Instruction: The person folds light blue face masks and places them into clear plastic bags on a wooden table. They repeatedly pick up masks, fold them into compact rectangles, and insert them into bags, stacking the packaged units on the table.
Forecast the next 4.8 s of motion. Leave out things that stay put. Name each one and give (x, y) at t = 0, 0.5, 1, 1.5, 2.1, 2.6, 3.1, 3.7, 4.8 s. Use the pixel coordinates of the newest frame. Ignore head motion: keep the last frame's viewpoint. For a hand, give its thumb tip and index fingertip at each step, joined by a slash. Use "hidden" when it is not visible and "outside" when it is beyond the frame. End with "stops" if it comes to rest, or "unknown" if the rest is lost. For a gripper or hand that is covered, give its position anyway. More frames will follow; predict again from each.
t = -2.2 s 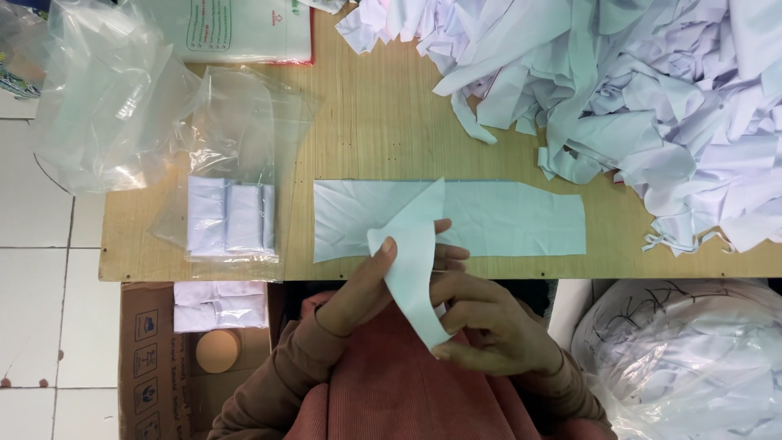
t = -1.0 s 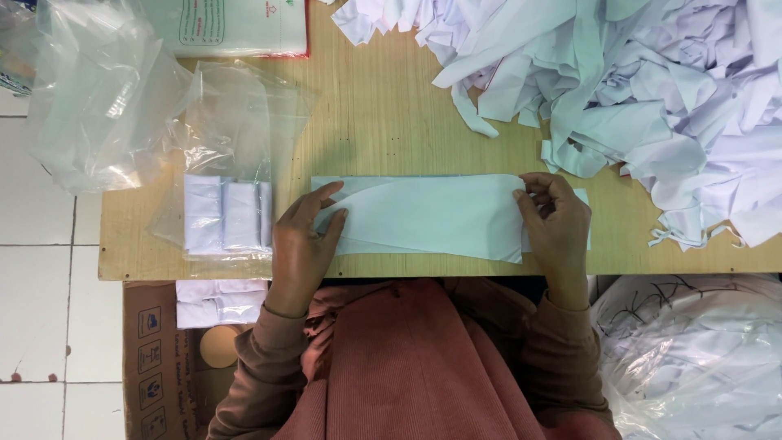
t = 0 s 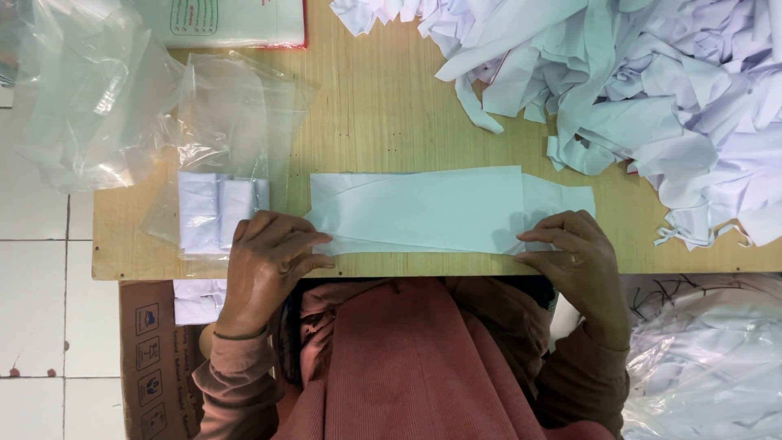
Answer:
tapered light blue fabric piece: (423, 210) (423, 213) (423, 210) (427, 201) (428, 190) (428, 191) (428, 188) (430, 186) hidden
long light blue fabric strip: (452, 215) (451, 218) (451, 218) (453, 212) (453, 210) (453, 211) (453, 209) (455, 203) (375, 180)
left hand: (331, 252)/(326, 235) (324, 246)/(319, 245) (317, 228)/(310, 232) (318, 209)/(308, 217) (318, 202)/(306, 211) (320, 206)/(304, 213) (352, 206)/(336, 184) (478, 272)/(468, 216) (468, 271)/(447, 234)
right hand: (515, 249)/(520, 236) (514, 248)/(518, 241) (510, 252)/(518, 240) (514, 237)/(523, 236) (519, 213)/(528, 213) (549, 223)/(555, 214) (563, 205)/(593, 188) (582, 204)/(589, 208) (359, 175)/(373, 170)

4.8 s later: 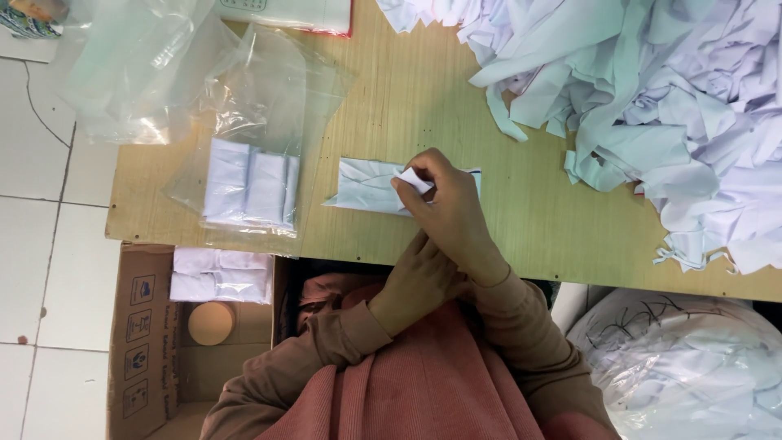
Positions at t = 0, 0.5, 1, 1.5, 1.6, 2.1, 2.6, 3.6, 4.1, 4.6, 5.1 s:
long light blue fabric strip: (401, 187) (402, 189) (412, 191) (416, 193) (415, 193) (413, 195) (425, 209) (437, 218) (443, 207) (451, 199) (452, 198)
left hand: (483, 284)/(465, 247) (485, 289)/(472, 244) (456, 260)/(455, 243) (380, 199)/(382, 204) (369, 192)/(373, 198) (373, 208)/(367, 212) (405, 266)/(402, 266) (405, 273)/(414, 261) (431, 248)/(431, 225) (441, 203)/(434, 167) (440, 201)/(441, 158)
right hand: (396, 180)/(409, 177) (419, 195)/(410, 179) (458, 221)/(454, 216) (461, 222)/(456, 218) (458, 225)/(454, 219) (463, 223)/(462, 220) (473, 181)/(472, 186) (436, 272)/(429, 253) (441, 246)/(449, 243) (462, 209)/(464, 213) (463, 209)/(475, 198)

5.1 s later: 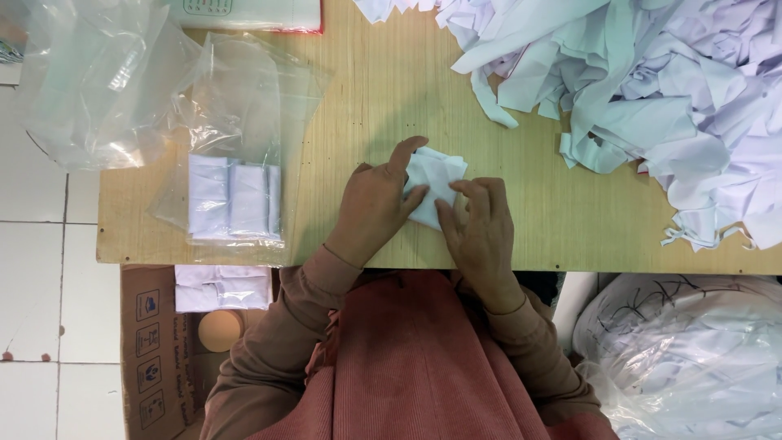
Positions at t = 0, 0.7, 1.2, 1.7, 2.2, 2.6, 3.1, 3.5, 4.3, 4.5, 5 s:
long light blue fabric strip: (433, 186) (432, 181) (433, 188) (433, 189) (430, 195) (425, 201) (422, 199) (411, 193) (448, 182) (454, 181) (526, 169)
clear plastic bag with folded fabric: (236, 161) (236, 161) (236, 161) (236, 161) (236, 161) (236, 161) (236, 161) (236, 161) (229, 147) (226, 148) (390, 210)
left hand: (422, 190)/(418, 144) (428, 216)/(421, 202) (424, 196)/(414, 185) (420, 187)/(411, 173) (433, 205)/(430, 157) (433, 203)/(434, 190) (429, 201)/(435, 186) (416, 191)/(420, 174) (274, 135)/(256, 118) (259, 130)/(258, 131) (414, 262)/(409, 242)
right hand: (444, 196)/(456, 183) (430, 220)/(442, 201) (452, 199)/(458, 188) (444, 186)/(453, 174) (443, 201)/(453, 176) (441, 207)/(447, 191) (438, 203)/(445, 187) (420, 210)/(425, 196) (460, 201)/(467, 191) (463, 203)/(471, 190) (521, 198)/(536, 192)

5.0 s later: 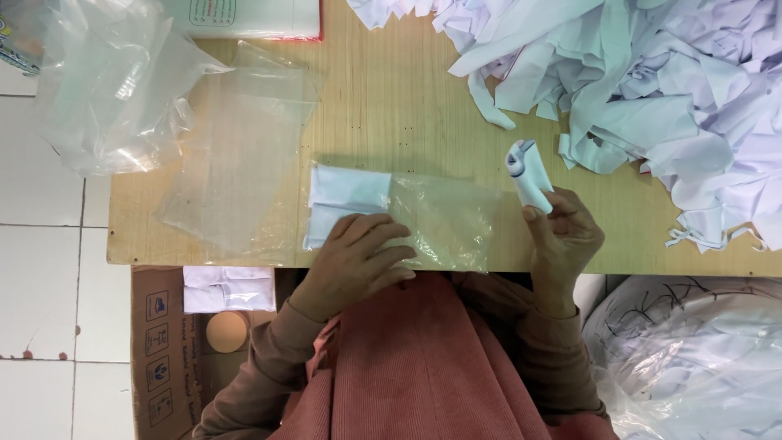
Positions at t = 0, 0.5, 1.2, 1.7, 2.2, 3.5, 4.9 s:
long light blue fabric strip: (529, 175) (535, 185) (536, 222) (500, 245) (442, 219) (419, 193) (420, 170)
clear plastic bag with folded fabric: (393, 218) (395, 210) (389, 201) (394, 202) (405, 212) (395, 215) (408, 205)
left hand: (417, 270)/(412, 250) (439, 278)/(425, 201) (467, 243)/(455, 241) (464, 244)/(462, 245) (483, 272)/(472, 269) (447, 249)/(454, 209) (437, 167)/(425, 155)
right hand: (524, 205)/(540, 198) (530, 214)/(552, 204) (539, 252)/(556, 235) (510, 268)/(522, 250) (456, 236)/(467, 240) (464, 232)/(452, 215) (508, 177)/(530, 155)

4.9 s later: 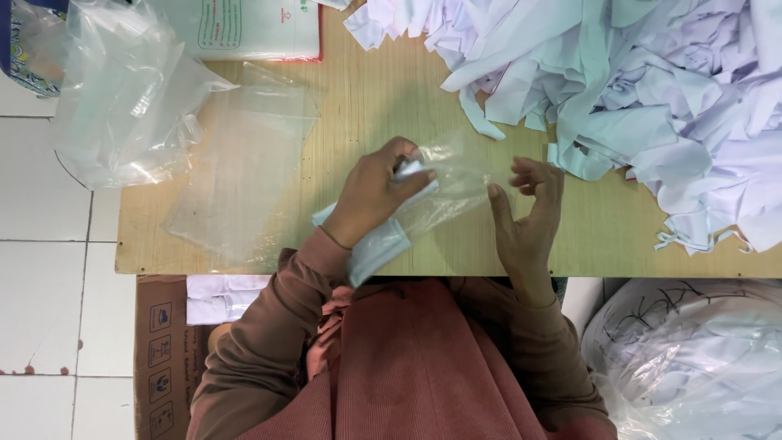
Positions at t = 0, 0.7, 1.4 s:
long light blue fabric strip: (414, 177) (263, 90) hidden
clear plastic bag with folded fabric: (402, 210) (287, 106) (283, 136)
left hand: (430, 174)/(418, 163) (269, 55)/(242, 34) (275, 81)/(271, 74)
right hand: (497, 182)/(517, 161) (309, 180)/(320, 130) (302, 181)/(296, 155)

